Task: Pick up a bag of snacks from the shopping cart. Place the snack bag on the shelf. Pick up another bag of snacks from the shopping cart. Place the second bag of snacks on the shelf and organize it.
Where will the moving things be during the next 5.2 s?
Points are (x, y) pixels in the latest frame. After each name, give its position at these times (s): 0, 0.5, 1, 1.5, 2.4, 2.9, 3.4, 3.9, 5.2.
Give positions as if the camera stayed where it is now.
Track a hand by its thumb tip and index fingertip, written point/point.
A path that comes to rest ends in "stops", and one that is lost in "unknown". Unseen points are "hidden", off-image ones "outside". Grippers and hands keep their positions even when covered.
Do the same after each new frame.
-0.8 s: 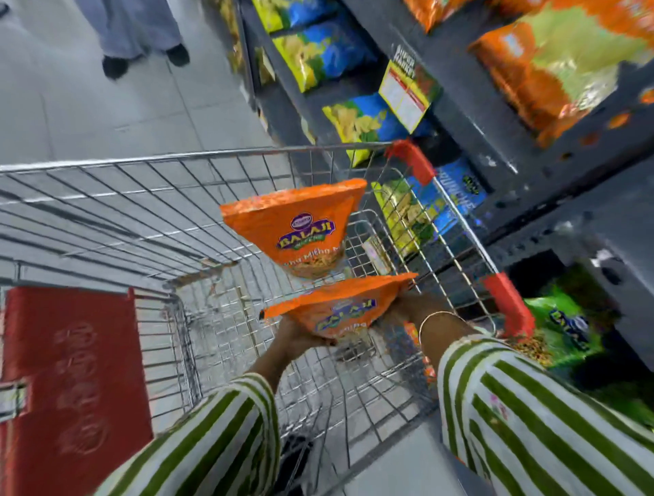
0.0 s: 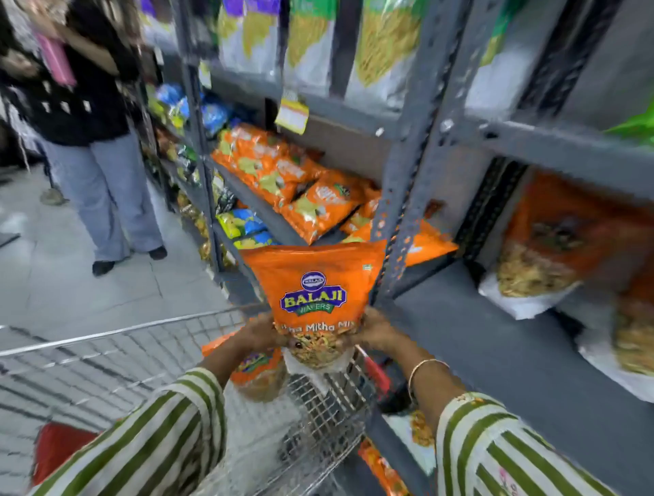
orange Balaji Tikha Mitha Mix snack bag: (315, 307) (458, 277) (488, 279) (493, 278) hidden hidden (495, 278) stops
orange Balaji Tikha Mitha Mix snack bag: (253, 368) (253, 368) (253, 368) (253, 368) (253, 368) (250, 345) (278, 310) (477, 311) outside
left hand: (294, 346)/(295, 328) (423, 312)/(418, 302) (456, 309)/(445, 289) (436, 318)/(426, 298) (252, 401)/(237, 381) (256, 401)/(249, 385) (277, 364)/(273, 339) (430, 364)/(423, 334) (618, 344)/(577, 316)
right hand: (334, 342)/(340, 316) (475, 334)/(473, 303) (490, 325)/(494, 302) (485, 344)/(498, 358) (277, 388)/(288, 360) (274, 393)/(281, 371) (300, 364)/(309, 338) (464, 370)/(466, 335) outside

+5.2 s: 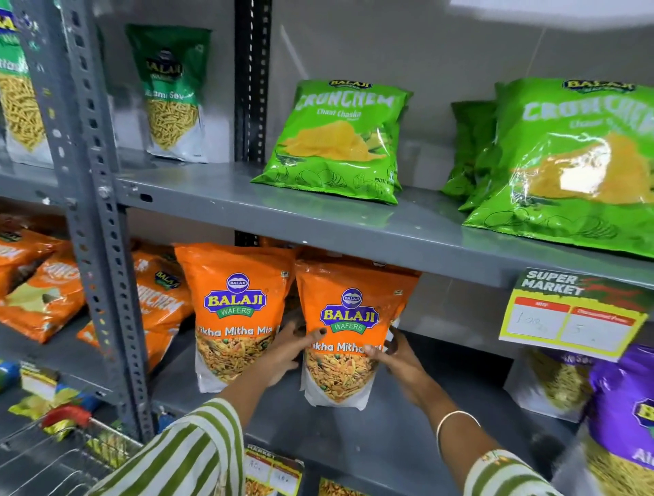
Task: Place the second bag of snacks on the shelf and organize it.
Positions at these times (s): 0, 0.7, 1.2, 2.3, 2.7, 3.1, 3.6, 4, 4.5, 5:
orange Balaji Tikha Mitha Mix snack bag: (234, 314) (234, 314) (234, 314) (234, 314) (235, 314) (231, 318) (226, 329) (231, 322) (224, 317) (222, 320)
orange Balaji Tikha Mitha Mix snack bag: (346, 328) (346, 335) (345, 354) (351, 352) stops
left hand: (326, 331)/(309, 317) (331, 378)/(325, 353) (316, 290)/(314, 282) (299, 385)/(285, 379) (227, 359)/(202, 339) (223, 364)/(221, 340) (208, 284)/(212, 278) (205, 369)/(202, 352) (203, 361)/(188, 340) (334, 410)/(309, 361)
right hand: (358, 347)/(378, 324) (348, 389)/(357, 360) (392, 300)/(402, 291) (346, 438)/(365, 450) (241, 379)/(279, 345) (235, 381)/(263, 354) (248, 306)/(274, 298) (224, 385)/(252, 360) (225, 388)/(261, 368) (361, 426)/(399, 401)

